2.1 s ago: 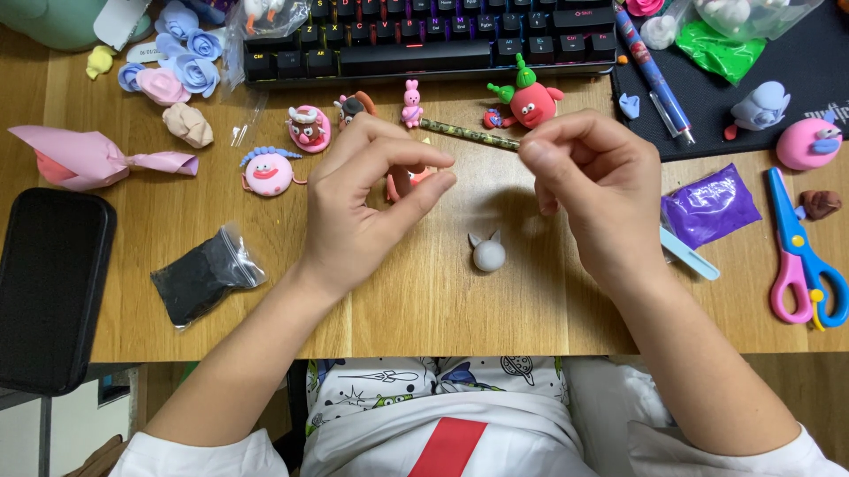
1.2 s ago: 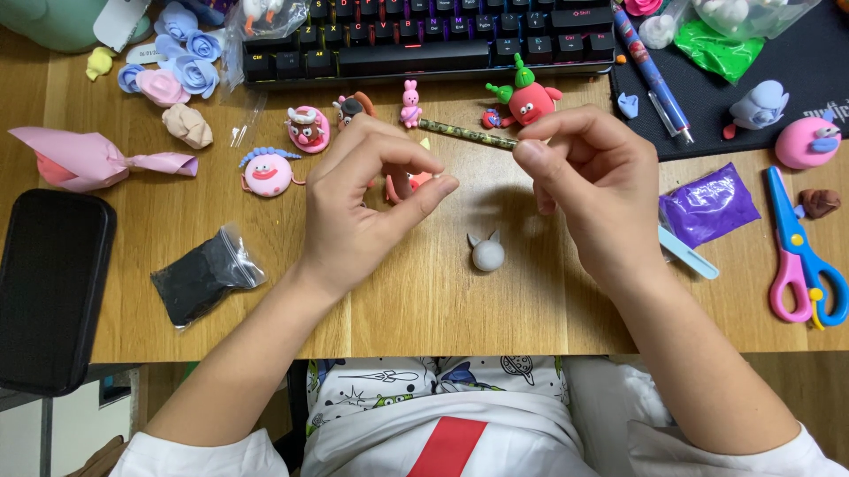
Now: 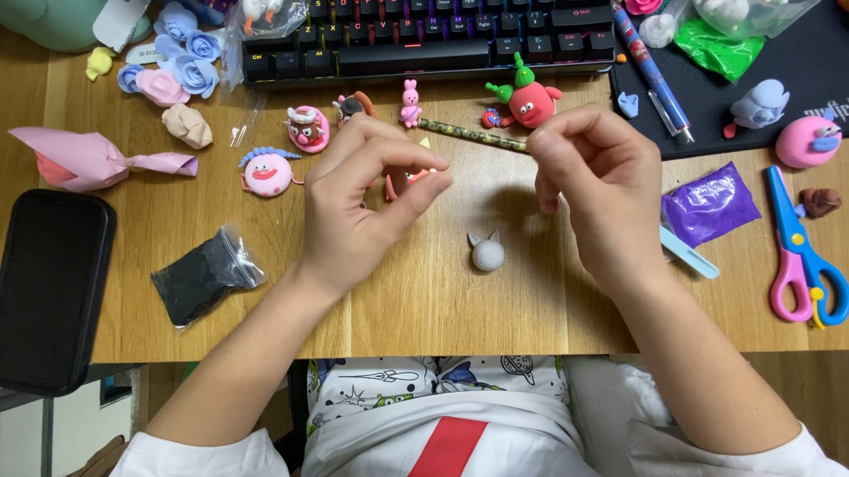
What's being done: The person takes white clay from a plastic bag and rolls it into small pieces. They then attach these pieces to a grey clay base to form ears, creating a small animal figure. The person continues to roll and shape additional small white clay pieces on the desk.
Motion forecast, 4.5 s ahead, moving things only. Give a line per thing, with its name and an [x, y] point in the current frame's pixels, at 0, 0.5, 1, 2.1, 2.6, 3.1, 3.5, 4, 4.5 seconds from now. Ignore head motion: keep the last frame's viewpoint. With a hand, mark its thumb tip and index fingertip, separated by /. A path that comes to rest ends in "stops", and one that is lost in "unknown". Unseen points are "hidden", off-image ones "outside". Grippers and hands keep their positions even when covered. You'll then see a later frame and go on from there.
left hand: [442, 173]/[439, 166] [443, 173]/[441, 170] [444, 168]/[433, 168] [429, 163]/[437, 158] stops
right hand: [538, 134]/[539, 148] [521, 147]/[533, 142] [524, 141]/[519, 132] [550, 126]/[525, 134] [557, 123]/[536, 160] [547, 127]/[531, 132] [535, 134]/[520, 137] [541, 132]/[522, 146] [545, 126]/[525, 154]

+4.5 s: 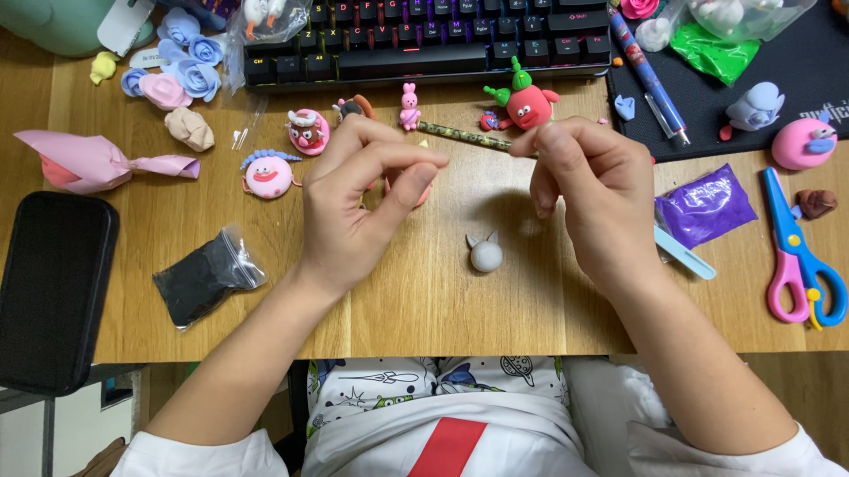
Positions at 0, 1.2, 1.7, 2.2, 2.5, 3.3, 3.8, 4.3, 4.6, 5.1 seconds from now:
left hand: [429, 167]/[437, 160] [432, 162]/[435, 152] [434, 167]/[432, 162] [436, 168]/[433, 162] [435, 179]/[439, 175] [415, 175]/[428, 164] [418, 180]/[404, 181] [436, 193]/[425, 186] [430, 189]/[426, 182] [429, 196]/[417, 192]
right hand: [542, 129]/[522, 156] [524, 142]/[517, 137] [527, 140]/[521, 137] [539, 131]/[528, 136] [584, 113]/[547, 146] [522, 150]/[511, 140] [512, 173]/[515, 182] [505, 180]/[516, 183] [512, 173]/[503, 185] [494, 194]/[498, 186]

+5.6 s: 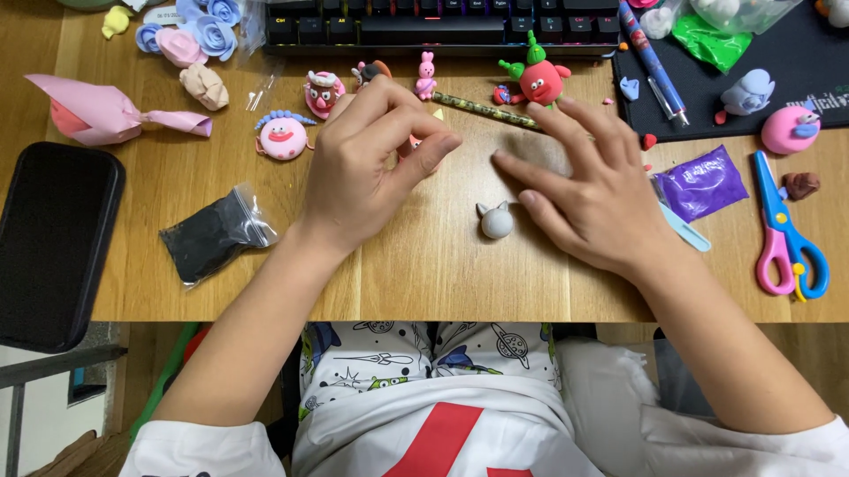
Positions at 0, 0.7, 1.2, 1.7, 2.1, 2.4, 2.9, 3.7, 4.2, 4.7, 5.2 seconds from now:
tiny white clay ball: hidden hidden hidden hidden hidden hidden [504, 190] [528, 187] [543, 186] stops
left hand: [456, 139]/[441, 142] [455, 138]/[440, 141] [458, 140]/[442, 138] [462, 142]/[446, 138] [463, 143]/[454, 133] [456, 139]/[450, 145] [498, 192]/[505, 171] [480, 162]/[484, 150] [476, 156]/[476, 152] [476, 152]/[477, 152] [483, 164]/[488, 156]
right hand: [524, 189]/[499, 154] [528, 205]/[516, 155] [523, 211]/[515, 151] [516, 216]/[513, 156] [517, 216]/[515, 158] [579, 165]/[557, 133] [516, 197]/[504, 179] [562, 169]/[568, 166] [549, 187]/[546, 162] [564, 166]/[556, 155] [524, 154]/[535, 148]

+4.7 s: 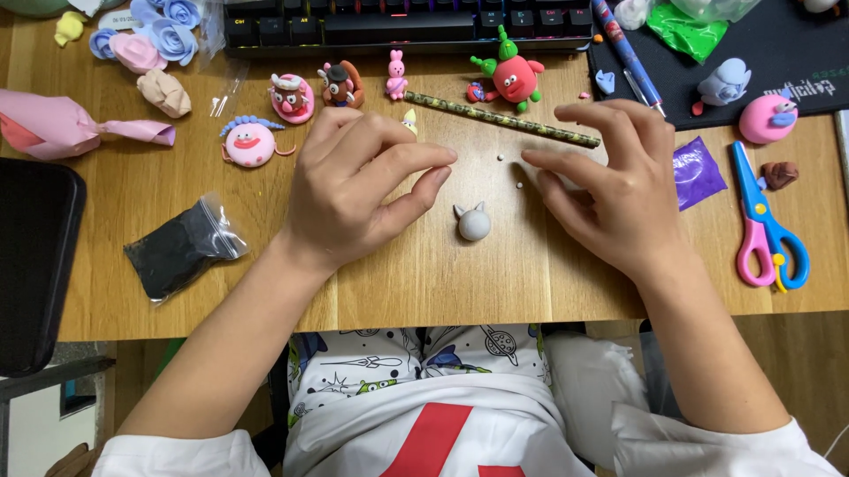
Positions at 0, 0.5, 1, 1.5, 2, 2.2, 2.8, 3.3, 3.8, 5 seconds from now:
tiny white clay ball: [500, 156] [496, 158] [475, 168] [473, 176] [466, 179] [464, 180] [493, 166] [516, 154] stops
left hand: [444, 156]/[444, 156] [453, 167]/[457, 159] [466, 172]/[465, 164] [469, 176]/[459, 172] [447, 158]/[453, 168] [463, 170]/[447, 175] [498, 170]/[481, 155] [486, 170]/[488, 147] [470, 145]/[468, 141] [465, 135]/[460, 133]
right hand: [538, 166]/[529, 155] [498, 154]/[508, 149] [472, 175]/[477, 173] [476, 176]/[482, 183] [543, 152]/[547, 148] [545, 158]/[557, 152] [579, 127]/[565, 123] [576, 146]/[559, 136] [541, 192]/[513, 166] [536, 201]/[507, 154]

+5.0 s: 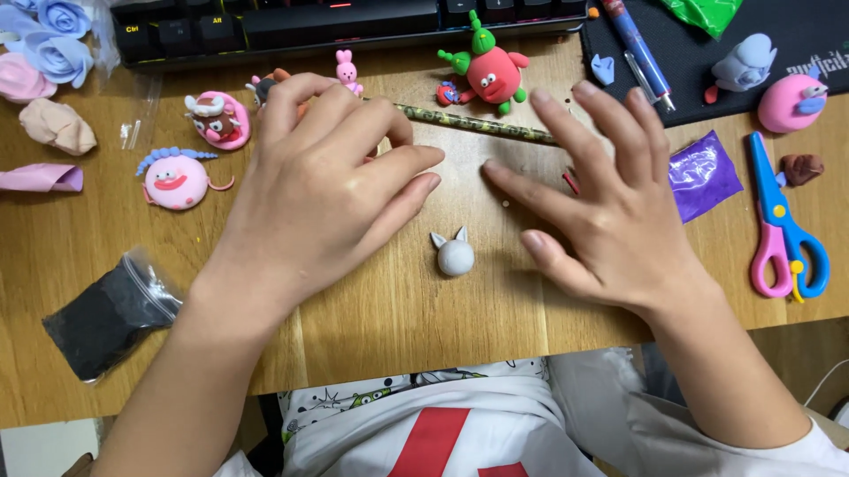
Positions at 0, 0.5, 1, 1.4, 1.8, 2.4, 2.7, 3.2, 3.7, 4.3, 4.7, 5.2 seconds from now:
right hand: [524, 237]/[487, 173] [548, 249]/[504, 199] [534, 264]/[503, 211] [555, 251]/[515, 187] [532, 240]/[490, 179] [517, 243]/[481, 174] [513, 245]/[479, 176] [556, 235]/[516, 152] [544, 229]/[504, 171] [533, 238]/[503, 179] [600, 216]/[541, 158] [545, 228]/[505, 178]

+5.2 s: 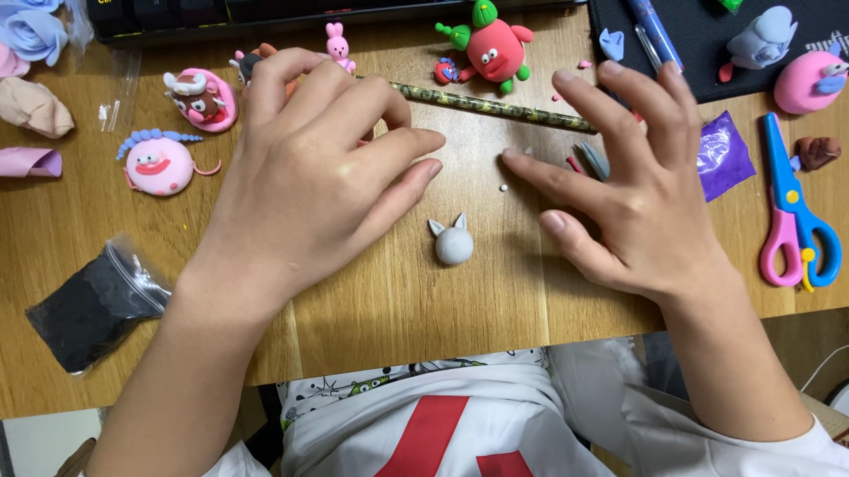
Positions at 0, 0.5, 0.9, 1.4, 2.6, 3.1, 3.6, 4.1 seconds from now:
right hand: [547, 216]/[505, 163] [527, 219]/[494, 167] [571, 221]/[517, 186] [535, 229]/[503, 184] [538, 213]/[505, 149] [514, 226]/[488, 166] [533, 206]/[506, 143] [527, 221]/[508, 141]

